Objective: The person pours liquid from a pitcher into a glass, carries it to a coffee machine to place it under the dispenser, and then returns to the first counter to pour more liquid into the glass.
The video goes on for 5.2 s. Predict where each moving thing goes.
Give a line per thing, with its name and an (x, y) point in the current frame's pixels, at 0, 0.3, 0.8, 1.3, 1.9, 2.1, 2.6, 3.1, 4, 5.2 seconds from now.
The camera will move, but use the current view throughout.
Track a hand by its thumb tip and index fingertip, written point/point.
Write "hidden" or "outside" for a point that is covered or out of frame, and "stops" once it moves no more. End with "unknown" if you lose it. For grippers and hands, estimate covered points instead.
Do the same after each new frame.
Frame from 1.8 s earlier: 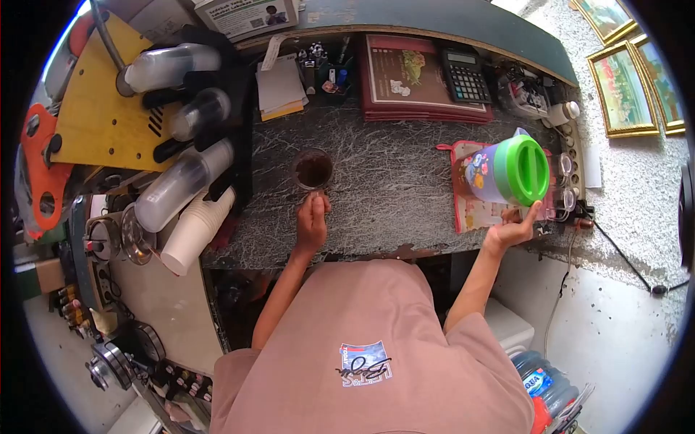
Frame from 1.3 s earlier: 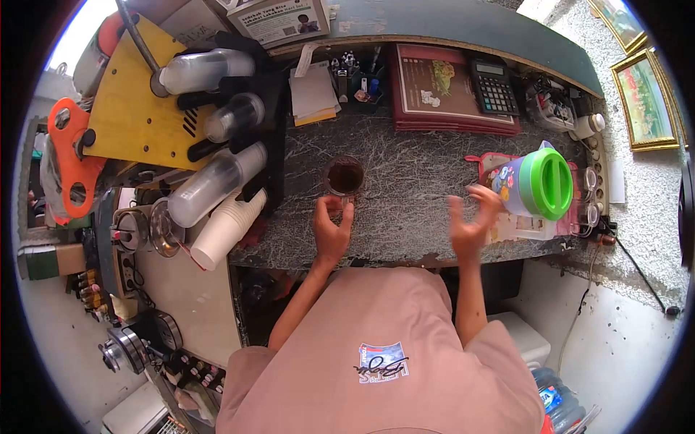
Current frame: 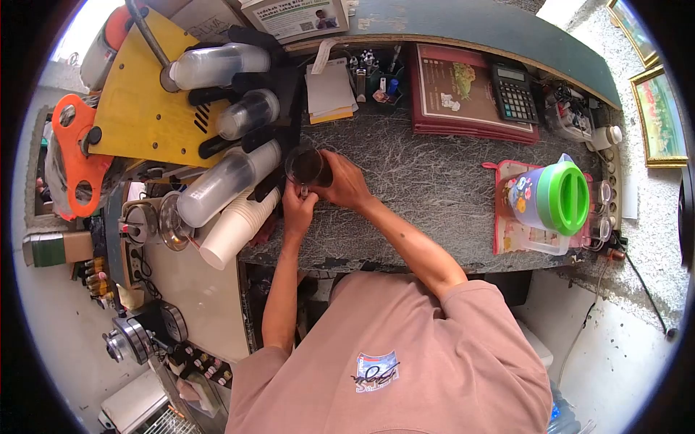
plastic pitcher with green lid: (545, 197) (545, 197) (545, 197) (545, 197) (545, 197) (545, 197) (545, 197) (545, 197) (540, 184) (453, 189)
glass mug: (599, 229) (599, 229) (599, 229) (602, 223) (552, 281) (492, 281) (389, 221) (389, 194) stops
left hand: (313, 193)/(305, 168) (320, 189)/(306, 168) (333, 221)/(306, 206) (364, 232)/(366, 227) (381, 236)/(384, 229) (398, 247)/(401, 234) (367, 201)/(375, 184) (373, 177)/(391, 172) (380, 216)/(373, 207) (382, 215)/(384, 229)
right hand: (312, 188)/(322, 149) (326, 193)/(336, 149) (517, 259)/(518, 257) (593, 217)/(615, 218) (548, 272)/(567, 268) (502, 275)/(512, 260) (403, 204)/(383, 208) (457, 228)/(464, 221) (573, 216)/(555, 228) (443, 201)/(465, 198)

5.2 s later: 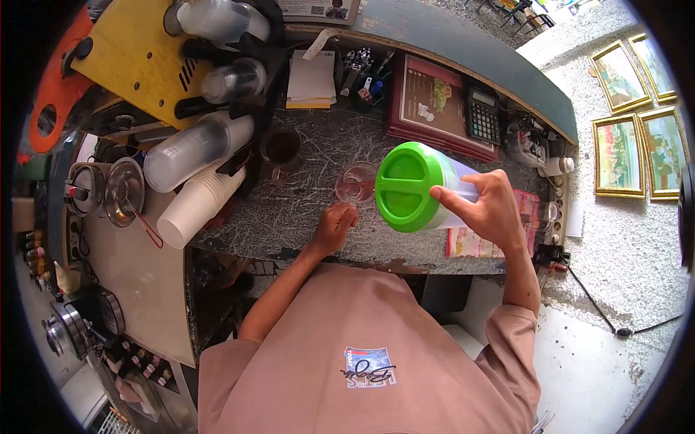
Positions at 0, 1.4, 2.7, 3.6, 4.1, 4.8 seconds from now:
plastic pitcher with green lid: (428, 189) (428, 184) (424, 183) (513, 208) (521, 218) (521, 218)
right hand: (435, 193)/(448, 194) (426, 188)/(447, 186) (437, 184)/(448, 190) (543, 238)/(531, 233) (544, 247)/(534, 242) (364, 206)/(375, 167)

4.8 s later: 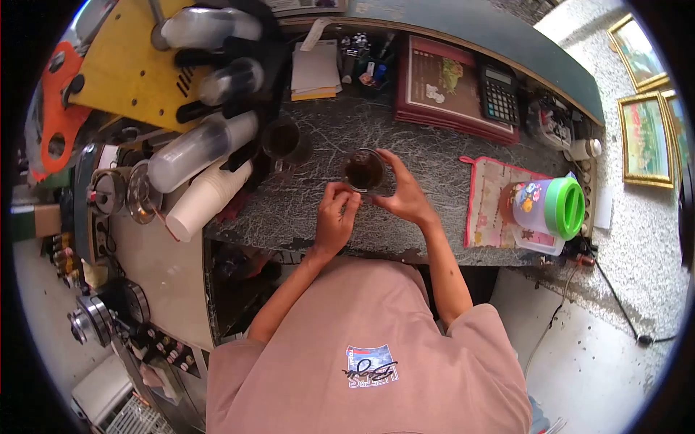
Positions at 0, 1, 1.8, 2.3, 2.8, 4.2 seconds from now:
glass mug: (365, 171) (232, 263) (154, 314) (152, 329) stops
left hand: (358, 197)/(357, 200) (232, 289)/(235, 283) (161, 330)/(167, 328) (159, 340)/(162, 337) (157, 339)/(162, 338) (154, 341)/(154, 330)
right hand: (369, 194)/(379, 154) (236, 277)/(223, 242) (161, 323)/(145, 304) (159, 337)/(143, 321) (158, 334)/(142, 318) (164, 325)/(147, 314)

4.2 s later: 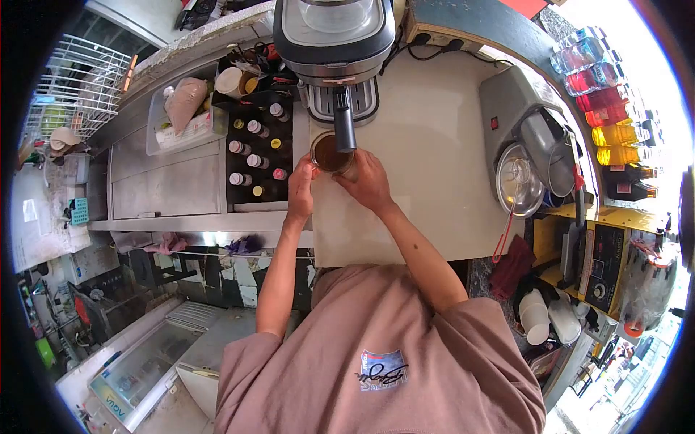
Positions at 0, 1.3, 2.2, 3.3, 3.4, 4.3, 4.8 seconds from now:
glass mug: hidden hidden (538, 335) (494, 340) (486, 332) (365, 240) (346, 223)
left hand: (305, 164)/(320, 155) (351, 217)/(348, 207) (492, 338)/(500, 327) (464, 340)/(488, 314) (456, 335)/(478, 306) (356, 258)/(349, 217) (343, 243)/(333, 204)
right hand: (337, 179)/(349, 145) (398, 237)/(404, 215) (517, 332)/(530, 326) (468, 331)/(493, 320) (458, 324)/(485, 310) (356, 245)/(368, 216) (340, 233)/(351, 201)

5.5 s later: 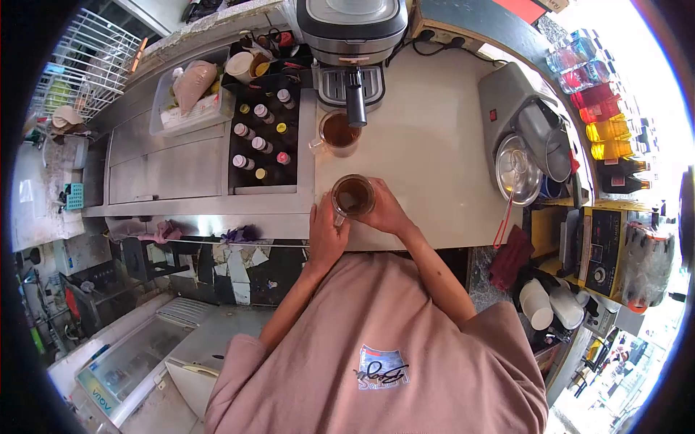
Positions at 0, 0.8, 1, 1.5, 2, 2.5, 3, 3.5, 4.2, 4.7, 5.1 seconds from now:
glass mug: (353, 196) (347, 192) (346, 188) (344, 182) (343, 184) (343, 184) (343, 184) hidden hidden hidden hidden
glass mug: hidden hidden hidden hidden hidden hidden hidden outside outside (492, 386) (516, 364)
left hand: (347, 220)/(332, 192) (332, 210)/(329, 187) (329, 204)/(326, 183) (328, 199)/(325, 182) (337, 207)/(323, 186) (412, 250)/(411, 246) (485, 334)/(485, 333) (486, 358)/(489, 357) (485, 362)/(487, 360) (484, 397)/(509, 379) (506, 368)/(530, 357)
right hand: (350, 212)/(351, 184) (346, 211)/(355, 176) (344, 207)/(355, 174) (341, 204)/(357, 169) (356, 209)/(370, 175) (451, 253)/(453, 247) (480, 380)/(476, 376) outside outside (486, 397)/(490, 384) outside

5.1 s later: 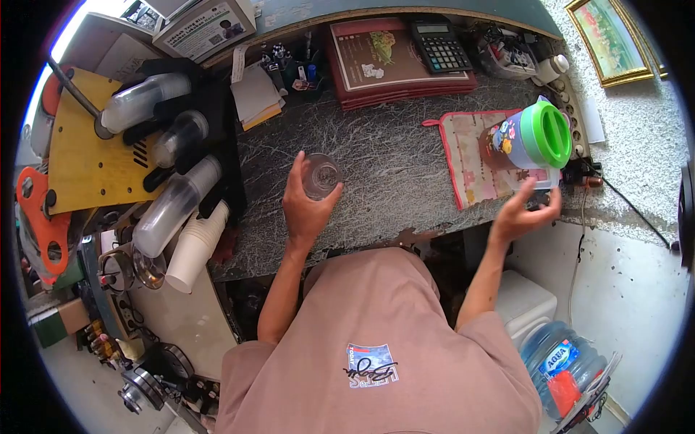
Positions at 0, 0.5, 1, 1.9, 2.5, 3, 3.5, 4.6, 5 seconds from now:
plastic pitcher with green lid: (529, 138) (526, 134) (459, 145) (377, 156) (378, 154) (374, 152) stops
left hand: (338, 186)/(302, 151) (337, 181)/(287, 164) (321, 198)/(332, 203) stops
right hand: (533, 180)/(552, 186) (556, 157)/(546, 170) (499, 147)/(502, 169) (368, 172)/(396, 169) (362, 171)/(396, 163) (354, 172)/(391, 163) stops

